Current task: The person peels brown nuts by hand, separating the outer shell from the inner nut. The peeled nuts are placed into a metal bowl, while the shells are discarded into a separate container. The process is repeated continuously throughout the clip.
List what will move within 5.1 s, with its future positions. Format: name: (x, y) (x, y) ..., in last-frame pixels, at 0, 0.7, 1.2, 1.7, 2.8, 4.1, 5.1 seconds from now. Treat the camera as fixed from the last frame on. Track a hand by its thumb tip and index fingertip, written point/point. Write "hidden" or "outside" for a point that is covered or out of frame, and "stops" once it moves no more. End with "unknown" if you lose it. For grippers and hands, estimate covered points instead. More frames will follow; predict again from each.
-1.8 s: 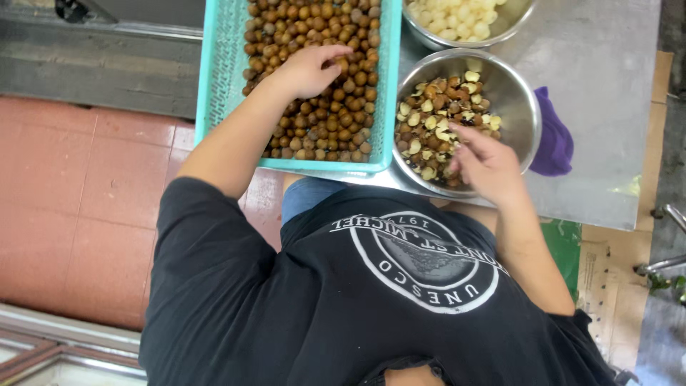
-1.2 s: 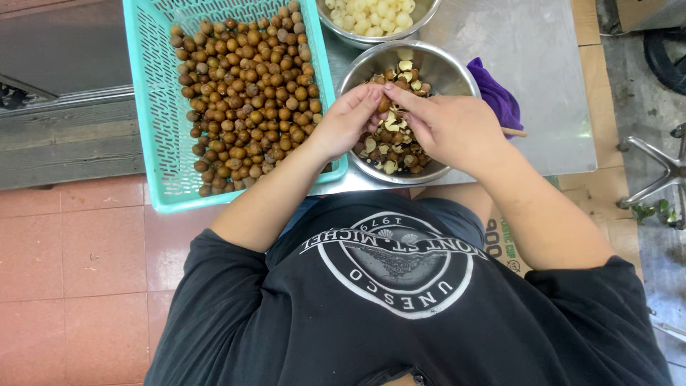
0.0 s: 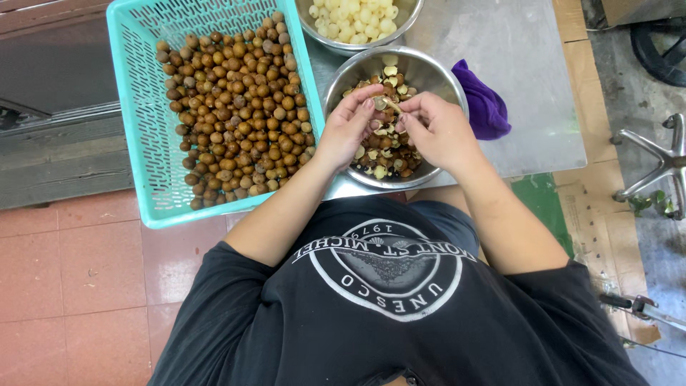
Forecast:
thin wooden-handled pitting tool: (397, 109) (390, 123) (401, 114) (488, 148) (397, 103) (390, 102) (448, 136)
round longan fruit: (379, 104) (382, 119) (385, 108) (384, 121) (384, 105) (378, 108) (373, 97)
left hand: (372, 104)/(381, 90) (376, 113)/(384, 112) (380, 112)/(384, 99) (379, 106)/(382, 121) (378, 115)/(386, 92) (375, 106)/(378, 101) (366, 86)/(373, 84)
right hand: (406, 117)/(403, 108) (396, 131)/(397, 125) (401, 118)/(404, 113) (399, 130)/(400, 123) (391, 112)/(392, 102) (387, 106)/(391, 102) (392, 108)/(373, 84)

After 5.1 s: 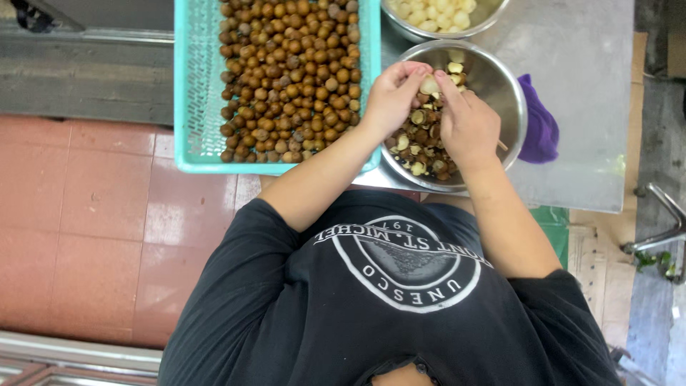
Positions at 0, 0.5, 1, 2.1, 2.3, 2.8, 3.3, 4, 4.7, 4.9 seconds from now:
thin wooden-handled pitting tool: (501, 145) (481, 124) (464, 105) (476, 154) (476, 154) (504, 164) (542, 177) (513, 154) (449, 101) (445, 97)
round longan fruit: hidden hidden hidden hidden (295, 4) (424, 70) (441, 80) (434, 83) stops
left hand: (423, 71)/(430, 71) (415, 63)/(420, 47) (327, 77)/(323, 49) (287, 32)/(279, 20) (302, 12)/outside (409, 66)/(431, 50) (434, 73)/(449, 74) (430, 73)/(439, 78) (424, 77)/(442, 66) (424, 80)/(442, 66)
right hand: (448, 102)/(438, 71) (499, 4)/outside (462, 110)/(455, 98) (485, 154)/(476, 132) (477, 155)/(472, 131) (441, 129)/(447, 86) (456, 113)/(453, 70) (447, 101)/(443, 71) (452, 112)/(454, 99) (451, 107)/(449, 96)

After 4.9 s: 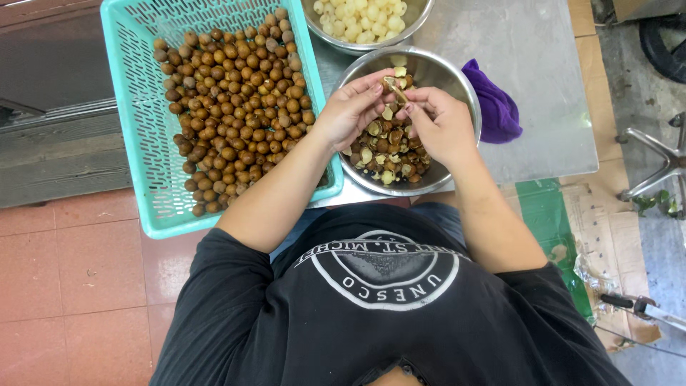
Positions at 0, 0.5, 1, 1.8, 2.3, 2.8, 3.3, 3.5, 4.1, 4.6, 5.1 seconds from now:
thin wooden-handled pitting tool: (402, 98) (402, 94) (402, 93) (483, 134) (487, 129) (489, 129) (393, 115) (391, 117) (421, 91) (401, 98) (417, 68)
round longan fruit: (388, 84) (386, 82) (390, 86) (379, 106) (384, 102) (385, 105) (383, 109) (381, 114) (398, 95) (392, 101) (396, 85)
left hand: (380, 87)/(394, 72) (379, 86)/(391, 68) (385, 92)/(395, 79) (381, 80)/(379, 114) (379, 82)/(382, 99) (381, 89)/(379, 106) (380, 84)/(374, 122) (381, 85)/(388, 119) (392, 102)/(396, 90) (392, 102)/(397, 86) (384, 88)/(388, 75)
right hand: (410, 106)/(406, 96) (408, 102)/(402, 92) (407, 101)/(406, 92) (395, 113)/(403, 112) (395, 109)/(401, 106) (395, 112)/(402, 109) (397, 121)/(400, 120) (397, 119)/(395, 131) (411, 100)/(416, 105) (399, 99)/(403, 91) (410, 78)/(412, 75)

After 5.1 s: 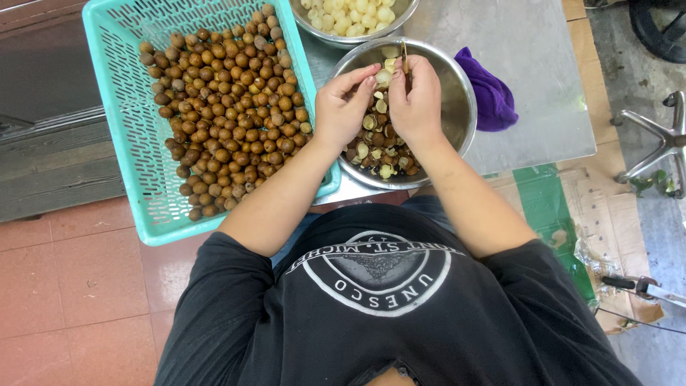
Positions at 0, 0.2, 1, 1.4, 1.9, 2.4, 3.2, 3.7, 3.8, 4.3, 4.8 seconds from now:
thin wooden-handled pitting tool: (404, 59) (412, 59) (397, 83) (400, 77) (405, 77) (404, 77) (445, 122) (469, 148) (472, 153) (403, 150) (407, 163)
round longan fruit: (384, 77) (373, 71) (382, 95) (375, 85) (386, 83) (386, 88) hidden hidden hidden hidden hidden
left hand: (372, 80)/(375, 67) (363, 76)/(368, 61) (375, 89)/(378, 82) (366, 78)/(373, 72) (376, 85)/(379, 75) (371, 82)/(379, 80) (382, 102)/(382, 91) (202, 46)/(201, 35) (216, 55)/(217, 40) (241, 74)/(241, 67) (264, 49)/(260, 30)
right hand: (398, 70)/(399, 67) (401, 73)/(399, 73) (390, 88)/(392, 83) (393, 88)/(395, 88) (389, 91)/(392, 74) (391, 92)/(395, 72) outside (472, 115)/(453, 105) (475, 125)/(457, 115) (400, 160)/(391, 141) (404, 171)/(394, 154)

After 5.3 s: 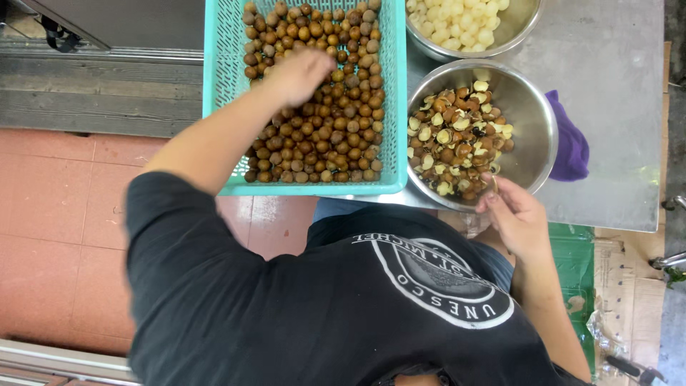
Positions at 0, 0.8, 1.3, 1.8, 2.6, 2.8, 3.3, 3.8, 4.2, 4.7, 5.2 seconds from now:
thin wooden-handled pitting tool: (493, 191) (543, 192) (590, 192) (543, 185) (476, 125) (474, 123) (474, 122) (464, 137) (562, 185) (466, 137) (464, 139)
round longan fruit: hidden (451, 83) (467, 113) (464, 114) (465, 110) (464, 109) (463, 113) (441, 128) (461, 123) (457, 132) (453, 129)
left hand: (326, 67)/(332, 65) (437, 77)/(454, 62) (456, 109)/(470, 102) (458, 108)/(466, 107) (458, 115)/(471, 95) (457, 115)/(469, 94) (460, 116)/(469, 99) (450, 101)/(442, 129) (459, 117)/(462, 117) (457, 124)/(441, 138) (454, 109)/(448, 146)
right hand: (490, 197)/(485, 176) (488, 160)/(485, 132) (490, 143)/(483, 107) (478, 130)/(474, 104) (482, 136)/(481, 130) (480, 134)/(479, 129) (478, 132)/(482, 127) (461, 141)/(472, 141) (474, 134)/(485, 134) (470, 147)/(465, 148) (472, 140)/(461, 150)

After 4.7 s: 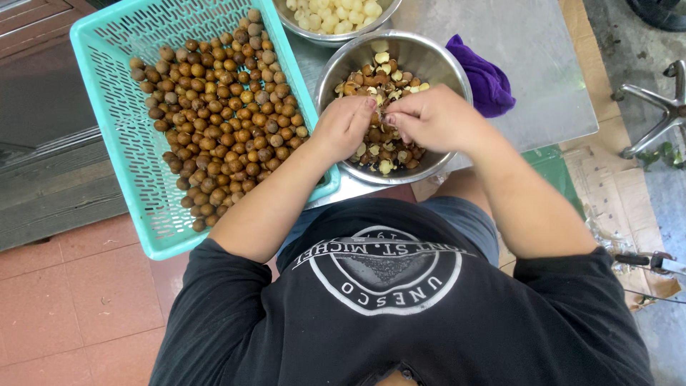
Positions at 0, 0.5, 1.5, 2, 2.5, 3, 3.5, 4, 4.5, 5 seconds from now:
thin wooden-handled pitting tool: (384, 112) (386, 113) (399, 89) (397, 98) (466, 125) (468, 130) (466, 114) (468, 90) (470, 69) (472, 50)
round longan fruit: (376, 109) (375, 107) (384, 95) (351, 62) (376, 87) (373, 101) (373, 112) (364, 88) (346, 77) hidden
left hand: (370, 102)/(367, 119) (368, 87)/(376, 124) (378, 107)/(382, 87) (354, 77)/(357, 55) (368, 94)/(368, 80) (363, 101)/(369, 86) (365, 101)/(375, 97) (351, 85)/(362, 73) (339, 90)/(343, 72) (307, 103)/(317, 81)
right hand: (390, 120)/(388, 122) (394, 112)/(387, 125) (393, 96)/(393, 89) (388, 101)/(390, 95) (389, 98)/(374, 68) (392, 109)/(375, 81) (397, 116)/(371, 94) (377, 91)/(358, 72) (357, 79)/(341, 58) (389, 19)/outside

